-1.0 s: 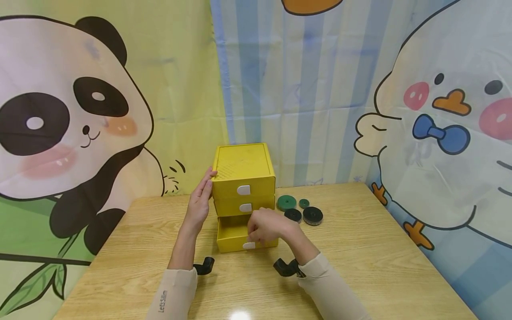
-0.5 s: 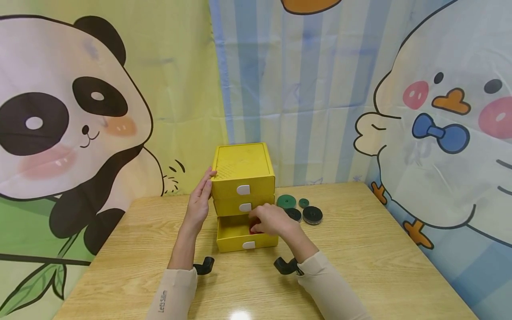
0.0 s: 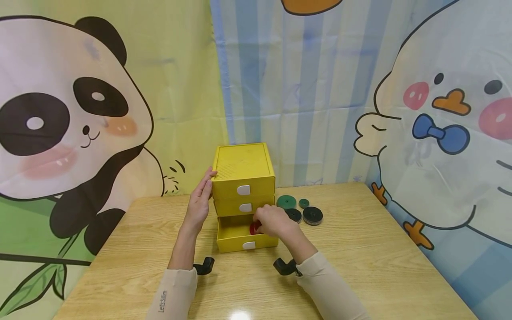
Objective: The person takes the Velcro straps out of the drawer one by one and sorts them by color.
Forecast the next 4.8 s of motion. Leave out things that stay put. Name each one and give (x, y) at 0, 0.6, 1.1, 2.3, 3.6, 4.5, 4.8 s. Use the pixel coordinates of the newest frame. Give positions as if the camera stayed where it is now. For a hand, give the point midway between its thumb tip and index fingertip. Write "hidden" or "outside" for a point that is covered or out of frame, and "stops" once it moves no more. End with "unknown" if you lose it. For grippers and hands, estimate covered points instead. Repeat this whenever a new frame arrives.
red rolled Velcro strap: (255, 228) (254, 231) (257, 236) (259, 229) (294, 218) (323, 228) (325, 229)
right hand: (255, 231) (257, 235) (255, 240) (253, 234) (288, 220) (317, 229) (319, 231)

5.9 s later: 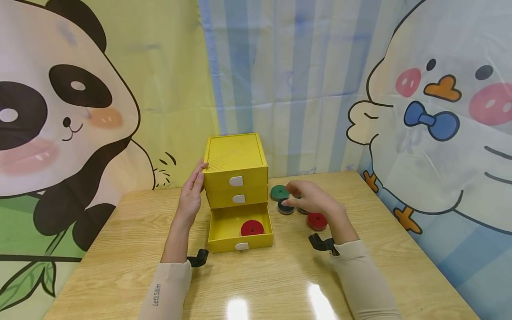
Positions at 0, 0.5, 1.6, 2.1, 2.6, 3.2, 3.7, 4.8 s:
right hand: (282, 198) (273, 200) (252, 209) (253, 209) (253, 210) (248, 215) (247, 218) (244, 227)

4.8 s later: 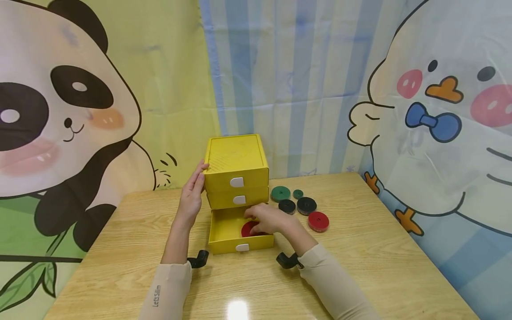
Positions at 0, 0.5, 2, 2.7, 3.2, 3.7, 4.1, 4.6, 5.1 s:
red rolled Velcro strap: (251, 230) (251, 230) (249, 225) (257, 217) (260, 215) (269, 213) (274, 213) (283, 211) (289, 216)
right hand: (245, 228) (246, 234) (247, 228) (253, 222) (257, 221) (266, 219) (271, 218) (281, 217) (287, 221)

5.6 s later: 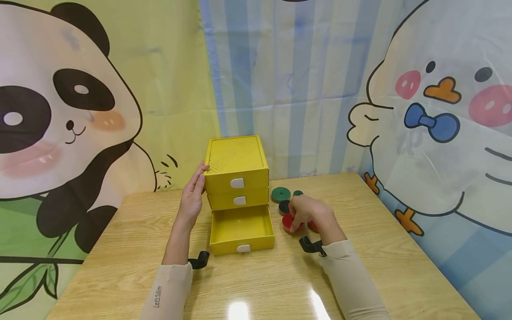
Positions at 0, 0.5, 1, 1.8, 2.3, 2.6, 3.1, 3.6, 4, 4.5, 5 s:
yellow drawer with white tab: (242, 236) (242, 236) (242, 236) (242, 236) (242, 236) (242, 236) (242, 236) (242, 236) (241, 236) (241, 232) (241, 226)
right hand: (291, 227) (292, 230) (290, 226) (266, 222) (254, 230) (250, 233) (249, 245) (246, 250) (250, 259) (247, 253) (243, 238)

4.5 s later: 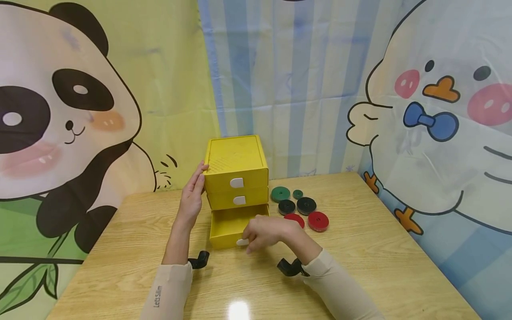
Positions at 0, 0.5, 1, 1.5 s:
yellow drawer with white tab: (241, 232) (240, 225) (240, 221) (239, 217)
right hand: (247, 252) (243, 238) (241, 230) (241, 226)

